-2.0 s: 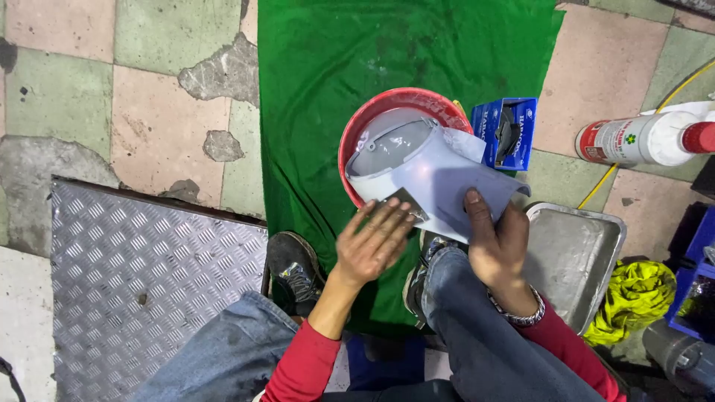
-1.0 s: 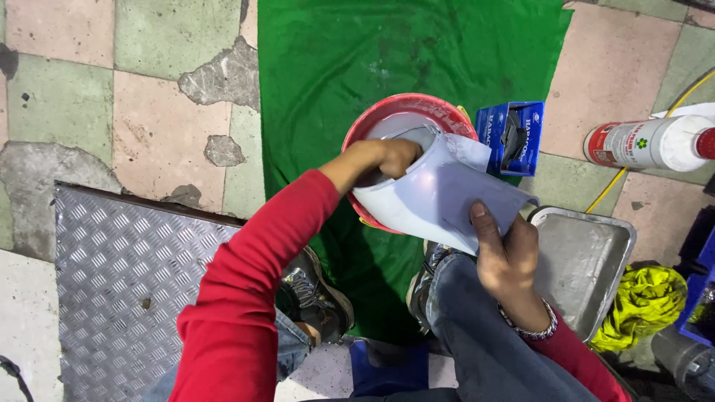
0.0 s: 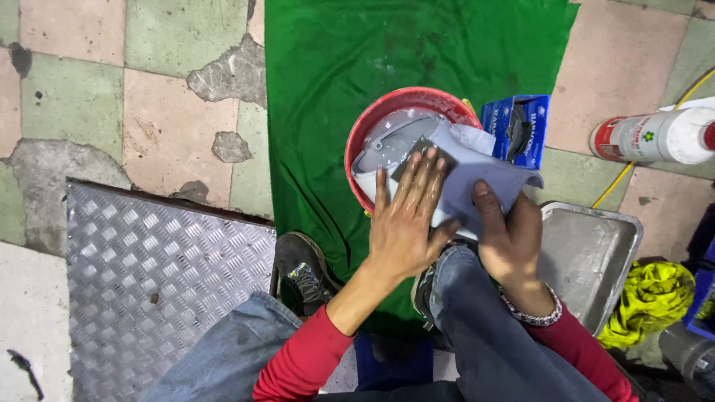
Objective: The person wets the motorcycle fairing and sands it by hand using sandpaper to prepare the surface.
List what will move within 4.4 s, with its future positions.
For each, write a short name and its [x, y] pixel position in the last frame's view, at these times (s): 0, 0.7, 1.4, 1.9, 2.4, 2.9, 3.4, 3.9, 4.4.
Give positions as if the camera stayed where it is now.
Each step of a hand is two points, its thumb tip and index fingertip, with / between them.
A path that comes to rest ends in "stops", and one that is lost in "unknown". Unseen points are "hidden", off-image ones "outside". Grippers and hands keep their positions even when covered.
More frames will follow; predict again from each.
small dark sandpaper square: [423, 165] [429, 188] [444, 158] [441, 160] [424, 183] [426, 206] [413, 195] [404, 162] [415, 172]
left hand: [463, 220]/[444, 161] [472, 242]/[446, 184] [477, 209]/[454, 151] [476, 210]/[451, 154] [457, 229]/[435, 174] [459, 249]/[433, 200] [458, 234]/[417, 183] [448, 201]/[411, 152] [459, 215]/[424, 162]

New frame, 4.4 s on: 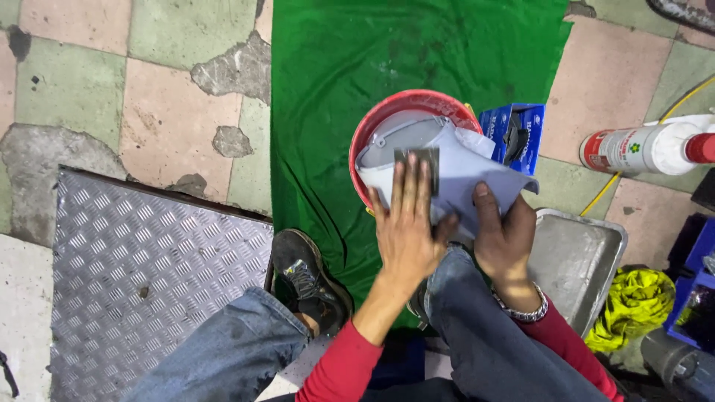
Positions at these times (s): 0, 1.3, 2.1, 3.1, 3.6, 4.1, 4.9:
small dark sandpaper square: [417, 172] [422, 175] [417, 165] [427, 201] [428, 201] [429, 198] [426, 194]
left hand: [457, 215]/[426, 162] [462, 220]/[432, 164] [457, 208]/[423, 155] [469, 245]/[433, 192] [467, 243]/[435, 194] [469, 239]/[436, 188] [468, 239]/[433, 188]

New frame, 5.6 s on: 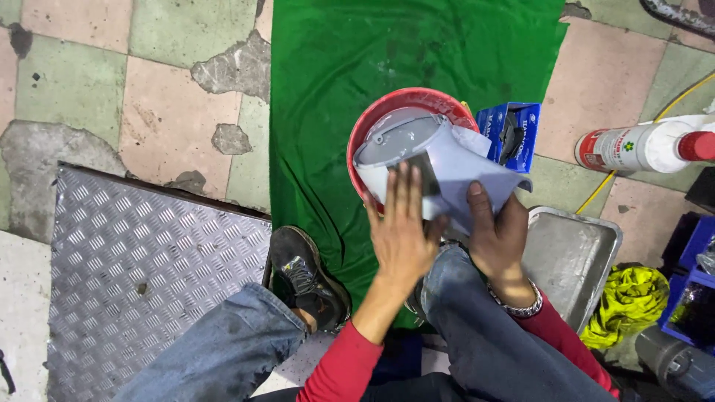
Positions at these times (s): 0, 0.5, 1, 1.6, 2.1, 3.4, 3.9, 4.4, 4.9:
small dark sandpaper square: [413, 178] [406, 163] [404, 157] [422, 198] [425, 196] [434, 198] [434, 208] [429, 206] [427, 202]
left hand: [448, 217]/[416, 168] [445, 204]/[407, 156] [444, 201]/[405, 153] [463, 242]/[426, 192] [457, 240]/[429, 193] [468, 250]/[437, 195] [472, 255]/[439, 203] [465, 251]/[432, 203] [463, 248]/[429, 200]

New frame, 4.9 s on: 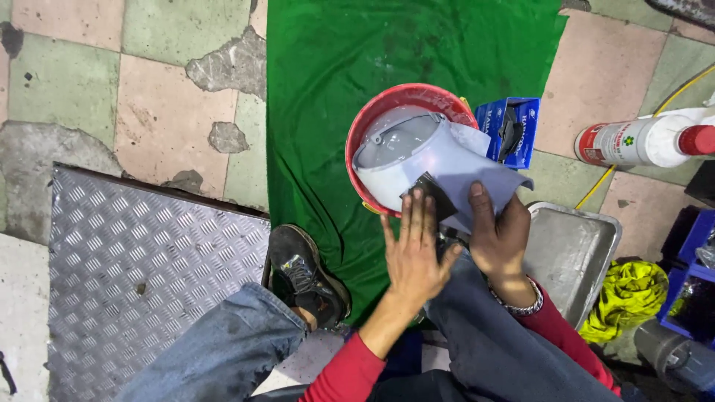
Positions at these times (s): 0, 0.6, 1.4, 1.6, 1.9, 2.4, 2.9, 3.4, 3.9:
small dark sandpaper square: [428, 200] [417, 175] [434, 213] [419, 172] [435, 182] [439, 211] stops
left hand: [465, 246]/[430, 198] [448, 221]/[419, 168] [455, 247]/[436, 210] [448, 220]/[418, 169] [468, 237]/[437, 181] [440, 233]/[448, 212] [438, 236]/[446, 216] stops

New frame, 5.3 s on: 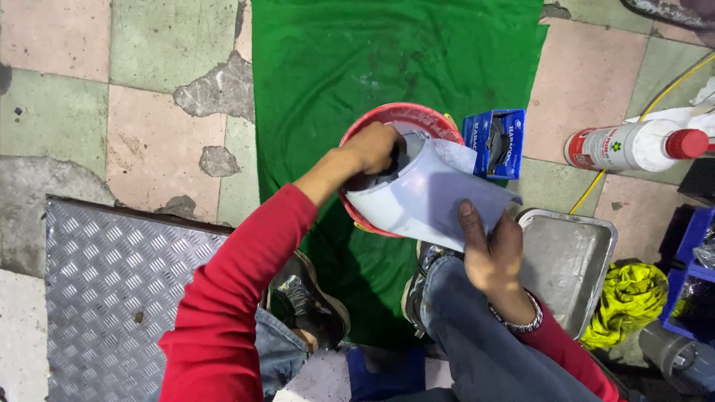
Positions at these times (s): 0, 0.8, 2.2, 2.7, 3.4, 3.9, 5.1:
light gray motorcycle fairing: [430, 192] [431, 190] [438, 175] [441, 172] [413, 152] [417, 181] [447, 204]
small dark sandpaper square: [398, 154] hidden [402, 176] [416, 154] [397, 136] [403, 163] [437, 182]
left hand: [391, 164]/[400, 152] [398, 194]/[396, 184] [408, 198]/[418, 172] [448, 199]/[427, 151] [428, 154]/[406, 128] [434, 191]/[414, 152] [471, 211]/[456, 166]
right hand: [462, 202]/[466, 222] [462, 202]/[465, 222] [470, 180]/[463, 208] [460, 169]/[458, 186] [418, 135]/[432, 145] [427, 164]/[433, 173] [474, 207]/[465, 243]

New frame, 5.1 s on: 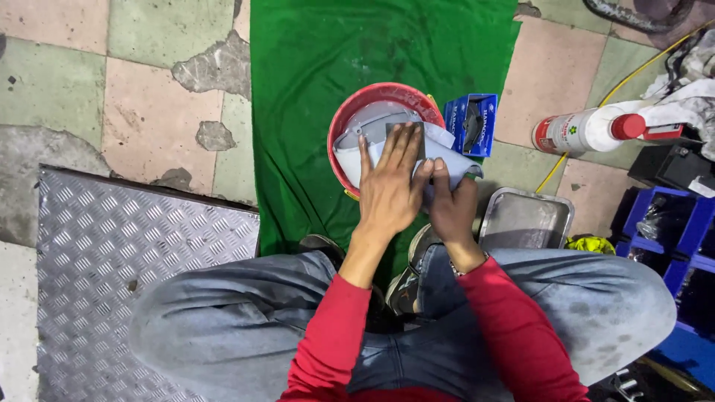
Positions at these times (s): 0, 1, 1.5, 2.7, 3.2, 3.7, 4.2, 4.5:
small dark sandpaper square: [406, 142] [418, 156] [407, 173] [402, 177] [402, 185] [405, 184] [396, 168] [404, 179]
left hand: [432, 165]/[420, 129] [438, 182]/[432, 144] [429, 203]/[419, 164] [428, 208]/[412, 168] [427, 216]/[412, 175] [427, 214]/[412, 174] [417, 195]/[401, 154] [423, 208]/[411, 170]

